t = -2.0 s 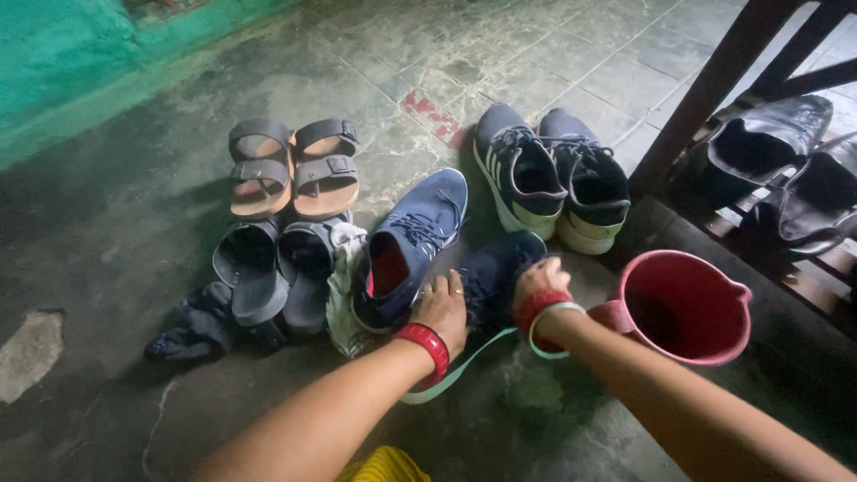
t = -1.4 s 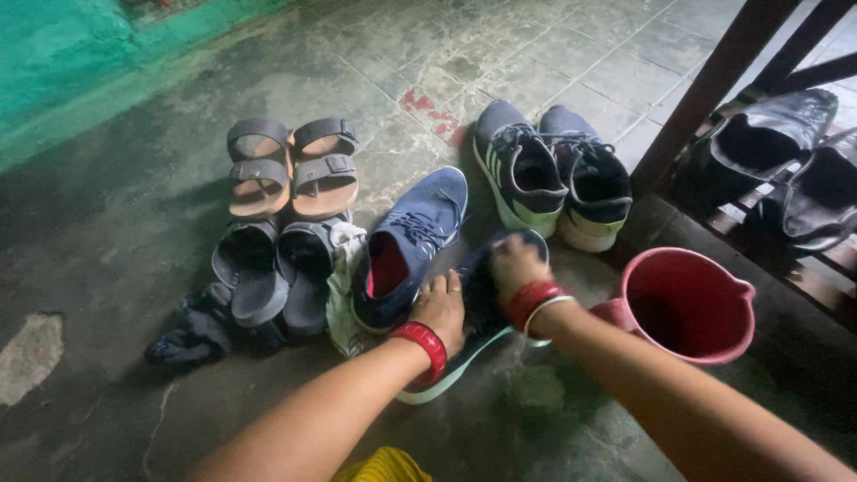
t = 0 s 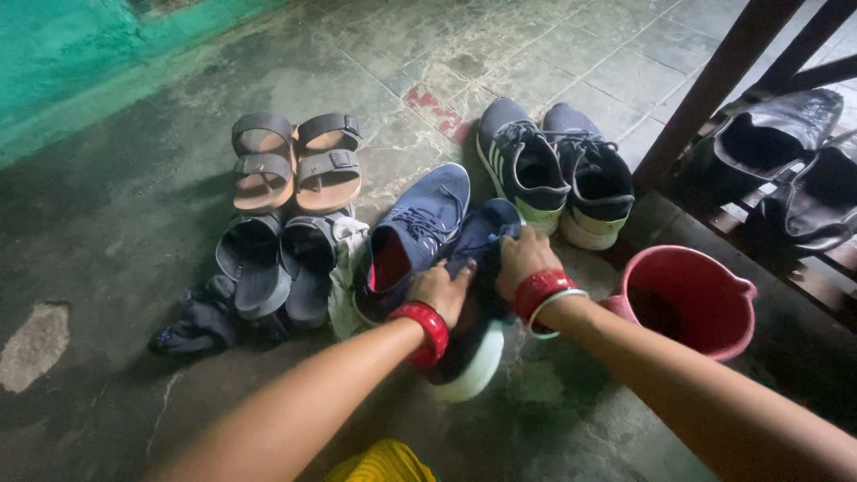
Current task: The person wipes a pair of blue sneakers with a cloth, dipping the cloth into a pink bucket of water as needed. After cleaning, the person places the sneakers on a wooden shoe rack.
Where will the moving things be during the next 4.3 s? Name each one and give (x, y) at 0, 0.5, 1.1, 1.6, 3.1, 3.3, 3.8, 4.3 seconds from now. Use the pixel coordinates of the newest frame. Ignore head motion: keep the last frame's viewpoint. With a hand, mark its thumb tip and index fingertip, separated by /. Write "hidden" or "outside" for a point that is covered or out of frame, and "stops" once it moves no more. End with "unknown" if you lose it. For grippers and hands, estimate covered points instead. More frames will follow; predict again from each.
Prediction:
navy sneaker with white sole: (477, 292) (478, 274) (481, 291) (489, 288) (451, 288) (447, 288) (467, 267) (458, 291)
blue wiping cloth: (501, 238) (488, 245) (472, 254) (492, 284) (481, 246) (482, 242) (419, 277) (516, 233)
left hand: (474, 260)/(448, 261) (468, 254)/(450, 263) (452, 272)/(448, 271) (484, 298)/(444, 262) (429, 368)/(376, 292) (420, 352)/(377, 289) (411, 320)/(390, 278) (399, 334)/(404, 282)
right hand: (507, 271)/(508, 248) (475, 347)/(458, 306) (495, 286)/(474, 250) (499, 322)/(483, 296) (497, 246)/(475, 226) (503, 242)/(484, 220) (435, 315)/(398, 282) (533, 243)/(512, 217)

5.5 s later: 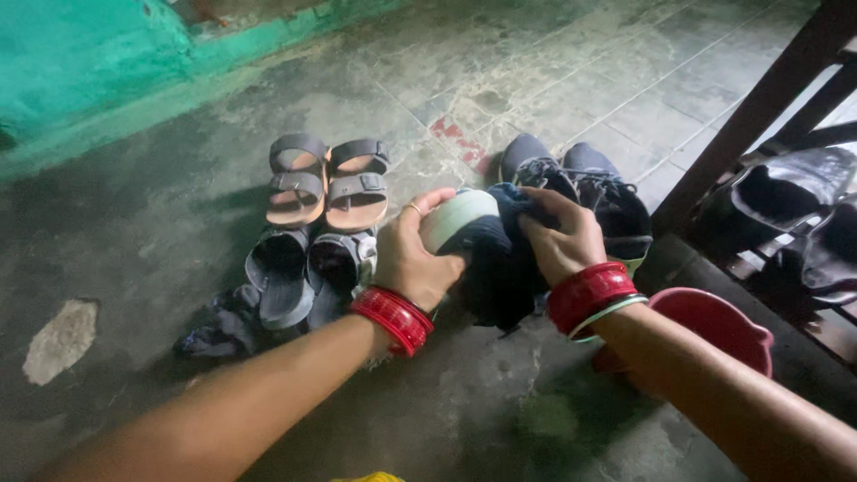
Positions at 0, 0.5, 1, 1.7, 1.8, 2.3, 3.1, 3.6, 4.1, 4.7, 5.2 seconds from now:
navy sneaker with white sole: (485, 254) (504, 256) (506, 247) (502, 249) (506, 248) (513, 251) (489, 260) (480, 244) (477, 244) (459, 252) (463, 249)
blue wiping cloth: (520, 221) (534, 183) (538, 164) (523, 160) (533, 164) (534, 163) (482, 188) (501, 204) (516, 239) (532, 274) (515, 284)
left hand: (463, 253)/(452, 195) (487, 227)/(464, 145) (501, 245)/(473, 169) (491, 250)/(469, 196) (496, 255)/(473, 197) (505, 234)/(489, 186) (477, 252)/(463, 154) (479, 229)/(445, 170) (463, 235)/(445, 172) (431, 236)/(428, 171) (456, 241)/(432, 178)
right hand: (519, 217)/(520, 186) (540, 216)/(535, 165) (550, 177)/(531, 139) (551, 177)/(534, 147) (554, 175)/(544, 150) (538, 171)/(526, 142) (514, 194)/(482, 176) (511, 214)/(502, 186) (521, 230)/(513, 203) (539, 268)/(536, 236) (531, 256)/(533, 237)

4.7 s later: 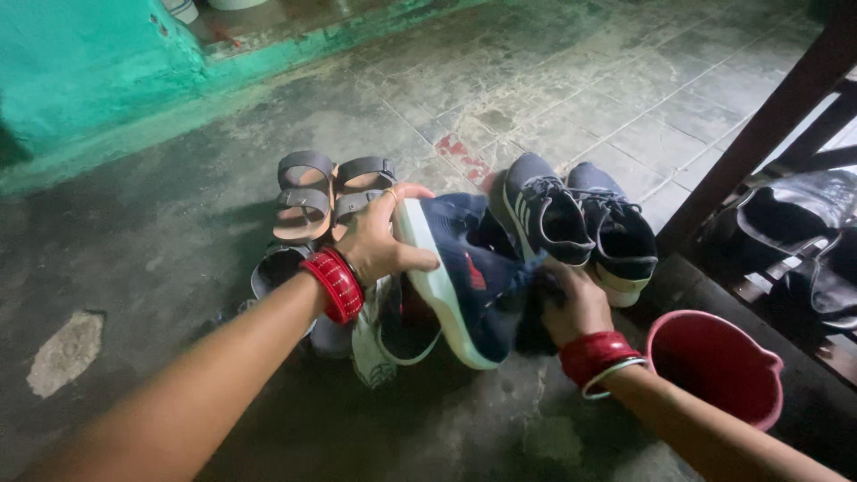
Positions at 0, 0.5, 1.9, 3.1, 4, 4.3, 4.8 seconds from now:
navy sneaker with white sole: (463, 277) (467, 275) (469, 272) (489, 288) (488, 285) (483, 285) (468, 283)
blue wiping cloth: (538, 297) (520, 308) (523, 289) (537, 295) (540, 310) (544, 287) (506, 270)
left hand: (434, 261)/(431, 195) (460, 267)/(436, 202) (462, 257)/(434, 198) (482, 287)/(473, 215) (474, 249)/(456, 231) (470, 230)/(452, 230) (454, 220)/(432, 225)
right hand: (545, 291)/(541, 259) (537, 280)/(539, 260) (542, 278)/(527, 247) (542, 272)/(529, 262) (550, 266)/(541, 277) (554, 257)/(558, 239) (514, 304)/(489, 272)

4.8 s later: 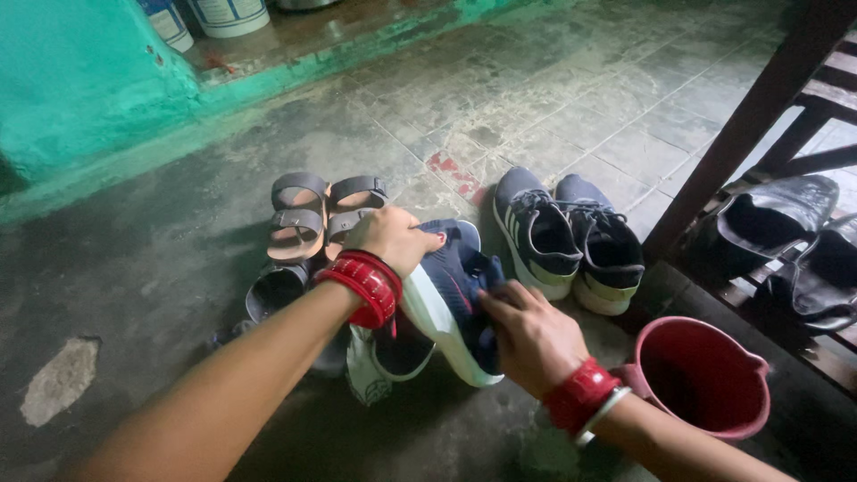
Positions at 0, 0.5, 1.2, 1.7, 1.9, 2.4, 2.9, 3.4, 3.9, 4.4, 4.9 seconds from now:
navy sneaker with white sole: (455, 301) (449, 298) (452, 306) (470, 313) (478, 347) (499, 384) (491, 382) (490, 376) (493, 379) (483, 382) (496, 370)
blue wiping cloth: (490, 288) (471, 256) (487, 289) (535, 315) (529, 317) (540, 328) (496, 341) (498, 338) (551, 325) (507, 346) (551, 300)
left hand: (439, 241)/(419, 246) (453, 228)/(430, 236) (450, 237)/(428, 248) (426, 264)/(434, 269) (440, 327)/(428, 309) (485, 424)/(462, 325) (477, 419)/(461, 335) (477, 419)/(464, 337) (478, 412)/(462, 334) (448, 355)/(457, 324) (490, 407)/(472, 397)
right hand: (500, 321)/(474, 290) (475, 286)/(459, 252) (492, 334)/(472, 292) (530, 301)/(533, 280) (522, 323)/(528, 294) (548, 339)/(548, 296) (514, 400)/(484, 347) (515, 370)/(492, 319) (560, 352)/(527, 305) (514, 358)/(507, 327) (564, 301)/(558, 274)

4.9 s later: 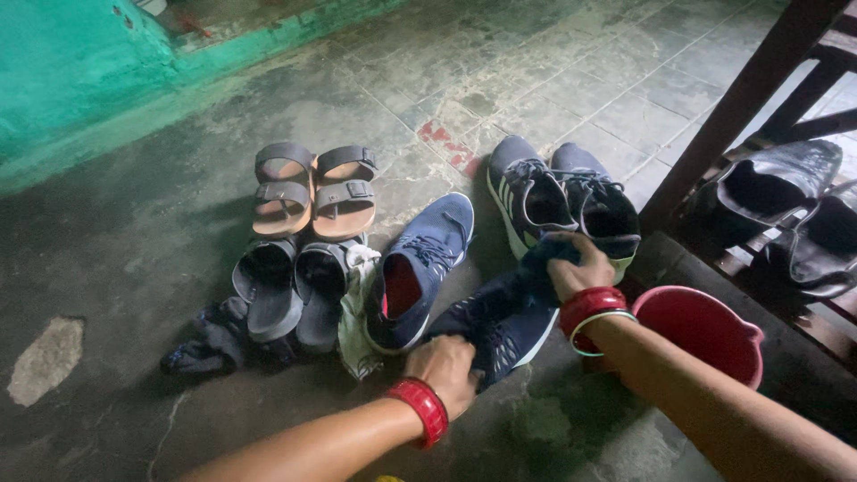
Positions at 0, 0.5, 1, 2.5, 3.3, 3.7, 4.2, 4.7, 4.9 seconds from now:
navy sneaker with white sole: (490, 335) (482, 339) (469, 358) (459, 321) (471, 324) (485, 323) (504, 357) (508, 340) (508, 340)
blue wiping cloth: (546, 265) (488, 276) (532, 259) (526, 294) (456, 285) (578, 254) (551, 240) (685, 313) (694, 356)
left hand: (484, 370)/(465, 361) (466, 274)/(483, 275) (446, 314)/(449, 317) (461, 324)/(459, 340) (496, 380)/(492, 394) (495, 336)/(492, 351) (498, 347)/(481, 352) (596, 326)/(587, 308) (670, 349)/(649, 333)
right hand: (559, 266)/(554, 239) (489, 340)/(468, 300) (531, 282)/(516, 259) (539, 302)/(521, 276) (477, 333)/(436, 299) (586, 281)/(568, 254) (566, 252)/(550, 221) (702, 253)/(715, 256) (670, 342)/(665, 328)

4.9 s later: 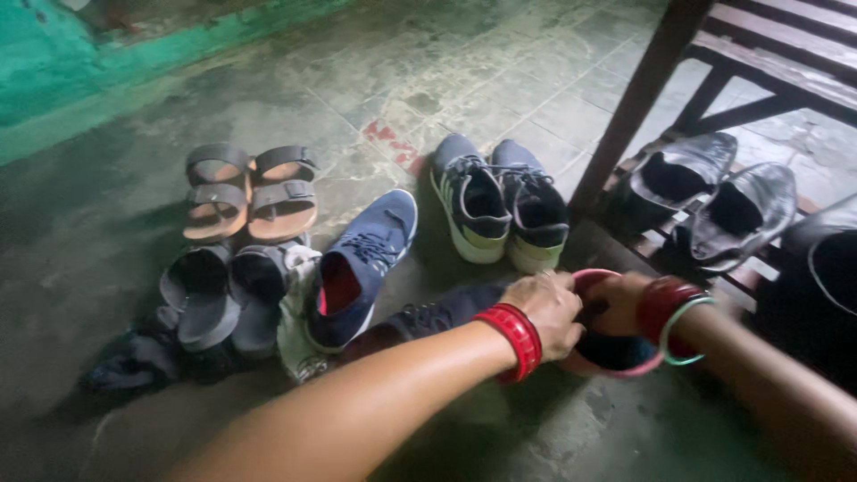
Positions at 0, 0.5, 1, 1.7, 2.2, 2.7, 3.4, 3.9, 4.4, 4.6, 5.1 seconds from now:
navy sneaker with white sole: (360, 268) (360, 268) (360, 268) (360, 268) (360, 268) (360, 268) (382, 255) (373, 254) (392, 233) (383, 248) (347, 247)
blue wiping cloth: (609, 335) (613, 328) (625, 301) (616, 277) (663, 258) (650, 254) (594, 244) (520, 223) (343, 276) (410, 212) (320, 270)
left hand: (581, 328)/(565, 316) (615, 299)/(591, 294) (617, 273)/(621, 289) (578, 305)/(582, 295) (572, 316)/(581, 308) (570, 314)/(579, 307) (394, 284)/(365, 275) (344, 226)/(342, 230) (342, 207)/(351, 220) (343, 212)/(348, 220) (305, 203)/(323, 226)
right hand: (588, 324)/(586, 311) (606, 312)/(604, 303) (614, 294)/(616, 281) (595, 301)/(604, 273) (648, 268)/(646, 247) (626, 271)/(633, 241) (576, 250)/(586, 240) (498, 216)/(510, 210) (365, 305)/(315, 276) (412, 245)/(380, 203) (342, 317)/(304, 299)

